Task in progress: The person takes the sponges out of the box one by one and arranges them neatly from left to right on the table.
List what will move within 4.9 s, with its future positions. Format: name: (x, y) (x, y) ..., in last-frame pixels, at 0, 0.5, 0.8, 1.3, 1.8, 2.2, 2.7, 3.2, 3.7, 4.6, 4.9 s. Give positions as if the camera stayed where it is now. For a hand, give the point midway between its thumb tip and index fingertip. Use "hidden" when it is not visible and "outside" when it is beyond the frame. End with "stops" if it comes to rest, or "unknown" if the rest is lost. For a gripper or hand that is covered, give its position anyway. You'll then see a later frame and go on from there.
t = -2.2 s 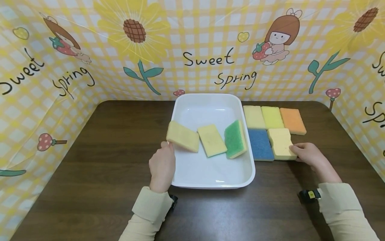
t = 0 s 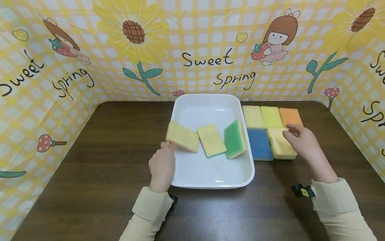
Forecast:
right hand: (276, 127) (251, 119) (236, 118) (210, 121) (196, 125) (190, 128) (183, 140) (181, 145) (183, 146) (187, 142) (188, 140)

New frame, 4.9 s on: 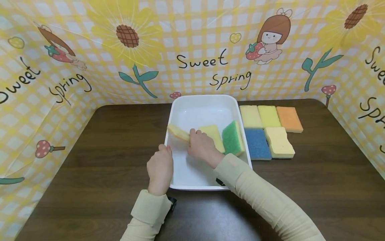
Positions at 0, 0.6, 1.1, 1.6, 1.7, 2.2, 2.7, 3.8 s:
orange and yellow sponge: (182, 135) (182, 134) (183, 132) (184, 125) (187, 123) (195, 111) (210, 107) (237, 108)
right hand: (185, 141) (186, 139) (187, 139) (189, 134) (190, 131) (196, 123) (208, 116) (235, 116)

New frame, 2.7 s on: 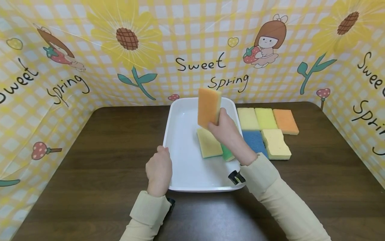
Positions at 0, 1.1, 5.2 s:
orange and yellow sponge: (209, 108) (234, 110) hidden
right hand: (206, 118) (233, 118) unknown

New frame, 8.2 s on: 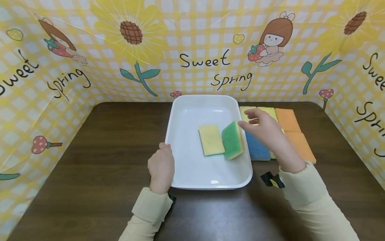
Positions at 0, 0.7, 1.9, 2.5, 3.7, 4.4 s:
right hand: (234, 117) (205, 122) (198, 136) (199, 137) (201, 141) (202, 138)

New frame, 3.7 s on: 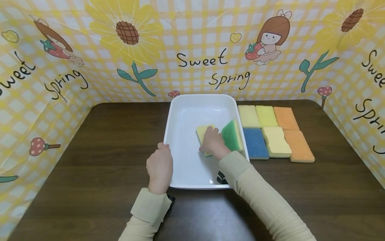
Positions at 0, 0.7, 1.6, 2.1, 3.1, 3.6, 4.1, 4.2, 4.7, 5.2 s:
rectangular green and yellow sponge: (208, 141) (209, 139) (214, 134) (211, 135) (211, 128) (228, 119) (257, 125) (263, 127) (273, 155) (271, 176)
right hand: (199, 140) (200, 138) (207, 135) (205, 136) (210, 127) (230, 120) (260, 128) (266, 131) (277, 158) (273, 177)

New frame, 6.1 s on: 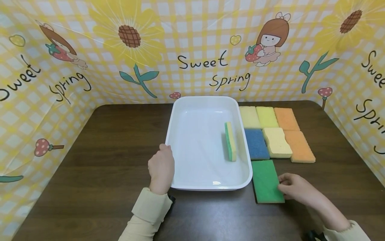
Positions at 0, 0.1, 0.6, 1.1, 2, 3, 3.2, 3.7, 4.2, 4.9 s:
right hand: (270, 182) (269, 181) (268, 180) (267, 180) (272, 169) (242, 135) (236, 131) (225, 129) (222, 132) (221, 137)

